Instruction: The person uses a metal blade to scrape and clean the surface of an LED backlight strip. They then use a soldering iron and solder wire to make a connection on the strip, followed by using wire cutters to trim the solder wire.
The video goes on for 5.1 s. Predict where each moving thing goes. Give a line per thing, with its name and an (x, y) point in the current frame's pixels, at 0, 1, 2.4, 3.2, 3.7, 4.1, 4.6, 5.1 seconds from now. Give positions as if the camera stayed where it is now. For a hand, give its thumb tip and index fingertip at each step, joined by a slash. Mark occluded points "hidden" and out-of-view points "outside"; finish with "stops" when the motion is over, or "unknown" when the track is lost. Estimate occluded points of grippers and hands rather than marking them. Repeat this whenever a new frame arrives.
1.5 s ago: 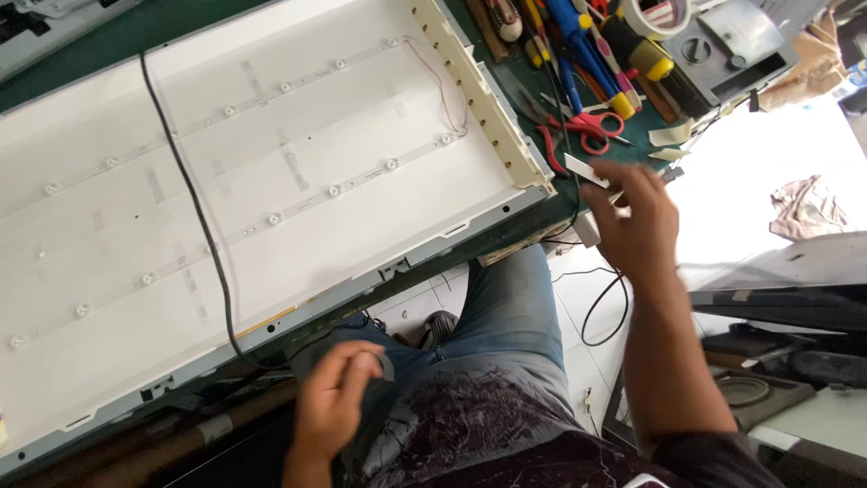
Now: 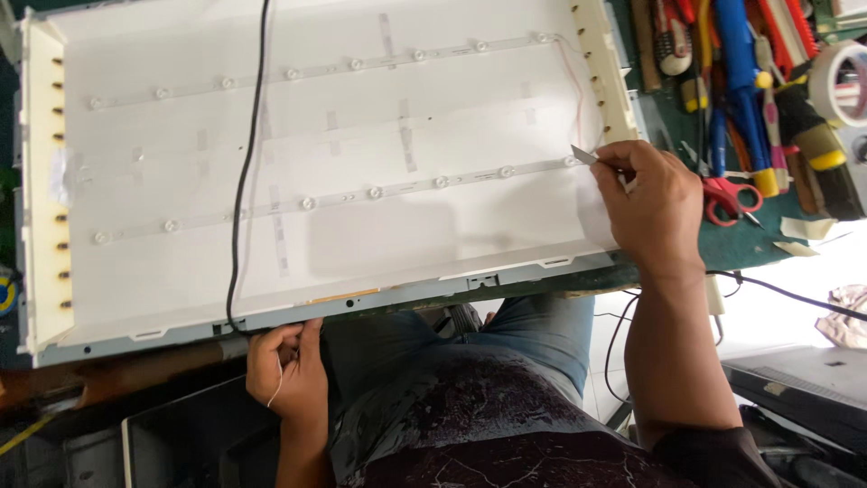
metal blade: (585, 156) (448, 185) (513, 228) (514, 229) (512, 231) (512, 231) (520, 234) (622, 200)
thin solder wire: (276, 390) (278, 390) hidden hidden hidden (282, 259) (294, 259) (307, 297)
left hand: (314, 317)/(300, 329) (319, 315)/(301, 331) (389, 284)/(311, 216) (385, 283)/(309, 213) (370, 280)/(295, 208) (335, 265)/(247, 206) (343, 265)/(257, 204) (487, 309)/(445, 219)
right hand: (602, 169)/(603, 156) (466, 199)/(461, 185) (521, 242)/(540, 230) (520, 245)/(540, 230) (521, 247)/(540, 230) (519, 251)/(540, 230) (527, 252)/(549, 231) (621, 224)/(649, 216)

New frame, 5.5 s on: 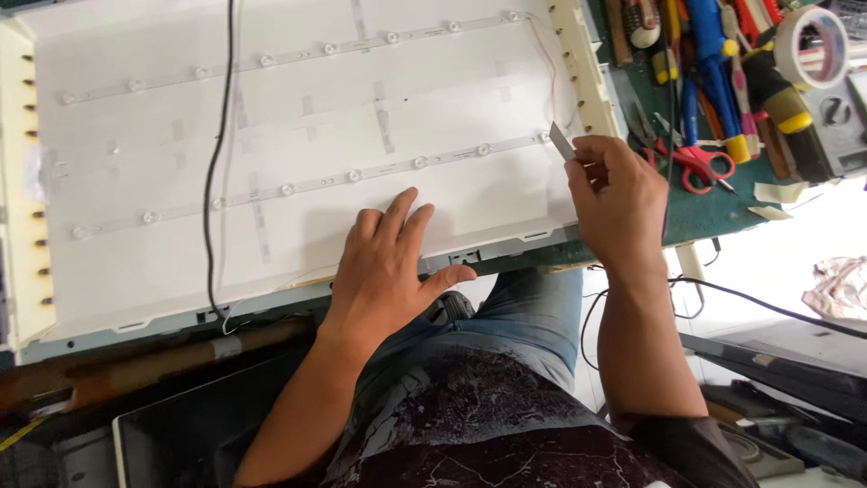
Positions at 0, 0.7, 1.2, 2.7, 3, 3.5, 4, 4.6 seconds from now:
thin solder wire: (264, 306) (260, 298) (282, 286) (229, 314) (218, 334) (234, 334) (227, 319) (218, 332)
left hand: (470, 274)/(426, 209) (479, 273)/(427, 204) (495, 268)/(440, 190) (425, 254)/(352, 179) (394, 252)/(318, 182) (388, 245)/(316, 175) (387, 248)/(321, 190) (388, 249)/(324, 198)

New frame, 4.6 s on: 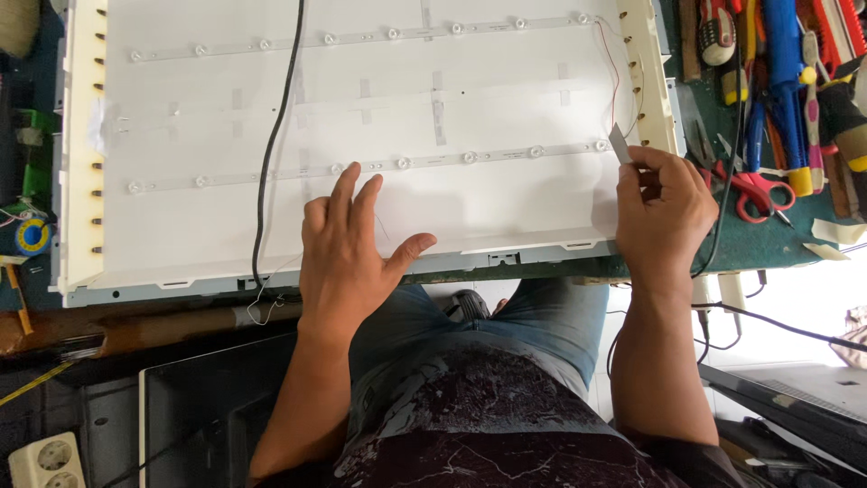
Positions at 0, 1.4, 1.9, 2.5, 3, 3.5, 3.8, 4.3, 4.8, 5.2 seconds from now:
metal blade: (619, 144) (542, 150) (481, 160) (471, 158) (483, 158) stops
left hand: (431, 240)/(374, 182) (432, 244)/(387, 198) (432, 244)/(387, 200) (427, 247)/(384, 203) (435, 241)/(360, 164) (433, 239)/(352, 168) (432, 240)/(353, 171) stops
right hand: (634, 170)/(632, 152) (554, 187)/(546, 159) (494, 195)/(485, 171) (481, 195)/(476, 172) (491, 197)/(487, 174) (490, 196)/(488, 173) (489, 197)/(487, 175) (494, 198)/(490, 176) stops

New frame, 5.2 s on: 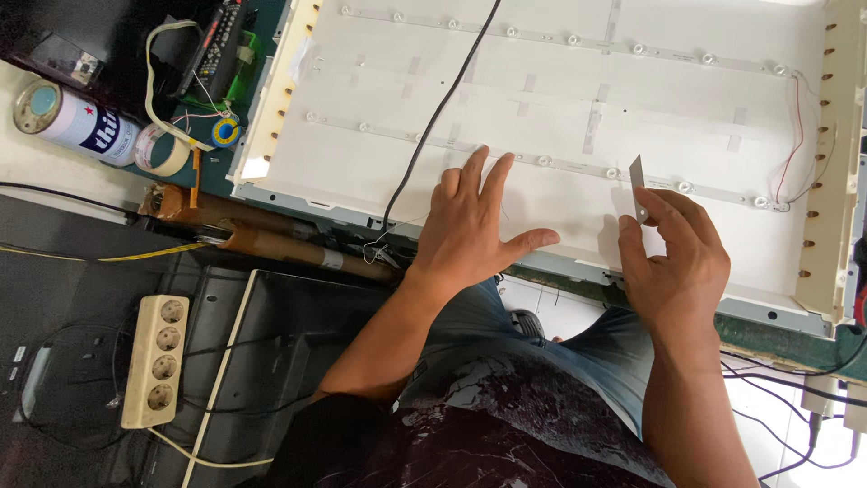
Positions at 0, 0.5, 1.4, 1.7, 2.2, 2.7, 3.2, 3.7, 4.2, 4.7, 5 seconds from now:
metal blade: (637, 179) (640, 177) (762, 174) (798, 204) (765, 195) (725, 193) (667, 194) (706, 185) (697, 189) (687, 198) (689, 195)
thin solder wire: (378, 243) (378, 226) (395, 265) (396, 260) (396, 260) (390, 264) (396, 258) (391, 259) (390, 263) (386, 254) (380, 248)
left hand: (554, 240)/(505, 157) (371, 126)/(363, 92) (417, 141)/(406, 103) (424, 141)/(406, 109) (420, 146)/(410, 111) (420, 151)/(415, 115) (425, 153)/(420, 118) (423, 156)/(418, 120) (424, 154)/(418, 119) (372, 152)/(391, 107) (309, 162)/(355, 115)
right hand: (634, 218)/(639, 194) (637, 217)/(642, 192) (755, 214)/(765, 191) (797, 244)/(797, 219) (764, 233)/(769, 210) (724, 231)/(726, 211) (673, 230)/(669, 207) (702, 220)/(703, 201) (690, 223)/(696, 206) (688, 224)/(690, 212) (695, 221)/(694, 211)

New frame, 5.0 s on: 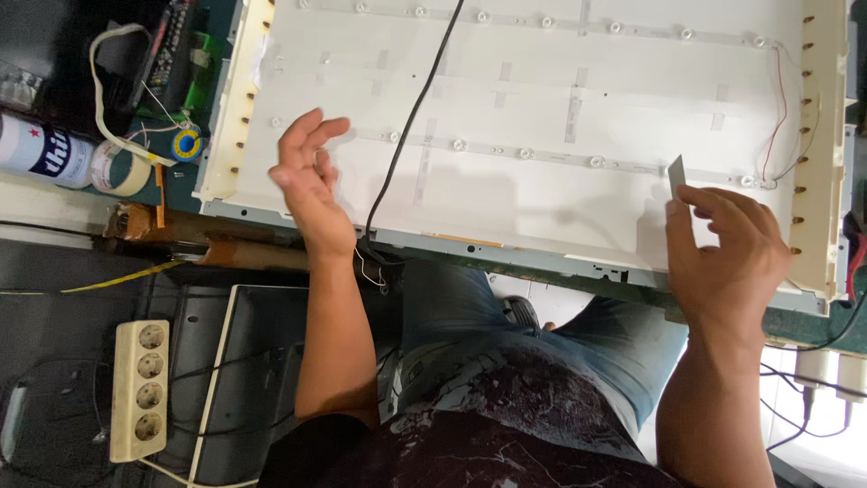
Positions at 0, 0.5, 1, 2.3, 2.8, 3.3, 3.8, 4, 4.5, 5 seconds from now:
metal blade: (676, 176) (706, 176) (703, 178) (705, 178) (727, 178) (842, 234) (578, 301) (622, 310) (669, 307) (847, 257)
thin solder wire: (360, 258) (363, 263) (357, 257) (364, 266) (366, 248) (406, 243) (567, 277) (570, 284) (626, 279) hidden
left hand: (274, 174)/(321, 117) (333, 151)/(348, 105) (292, 147)/(306, 99) (335, 167)/(348, 127) (525, 164)/(526, 122) (535, 217)/(561, 207) (598, 240)/(609, 221) (585, 257)/(613, 225) (618, 287)/(644, 252) (571, 247)/(578, 237)
right hand: (683, 203)/(682, 193) (700, 208)/(713, 192) (700, 212)/(709, 193) (703, 211)/(712, 196) (733, 206)/(744, 200) (804, 246)/(833, 234) (581, 302)/(601, 271) (585, 282)/(585, 273) (625, 283)/(628, 277) (860, 266)/(840, 237)

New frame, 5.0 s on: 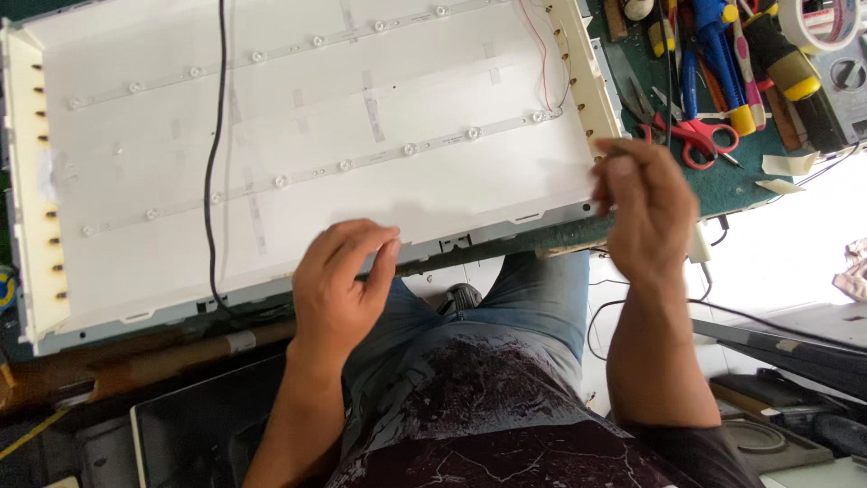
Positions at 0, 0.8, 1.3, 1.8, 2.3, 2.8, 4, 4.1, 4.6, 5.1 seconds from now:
metal blade: (610, 157) (651, 174) (525, 135) (517, 141) (524, 140) hidden (517, 135) (517, 137) (520, 145) hidden
thin solder wire: hidden hidden hidden (384, 173) (379, 187) (401, 208) (380, 187) (381, 187) (380, 192) (382, 194)
left hand: (396, 240)/(397, 229) (408, 268)/(397, 249) (419, 240)/(398, 213) (433, 218)/(402, 166) (436, 223)/(407, 170) (433, 219)/(412, 185) (426, 211)/(407, 165) (428, 211)/(411, 165) stops
right hand: (619, 161)/(599, 143) (669, 189)/(660, 171) (525, 136)/(524, 130) (513, 138)/(518, 132) (520, 133)/(523, 128) (452, 197)/(466, 189) (517, 135)/(520, 128) (514, 134)/(519, 129) stops

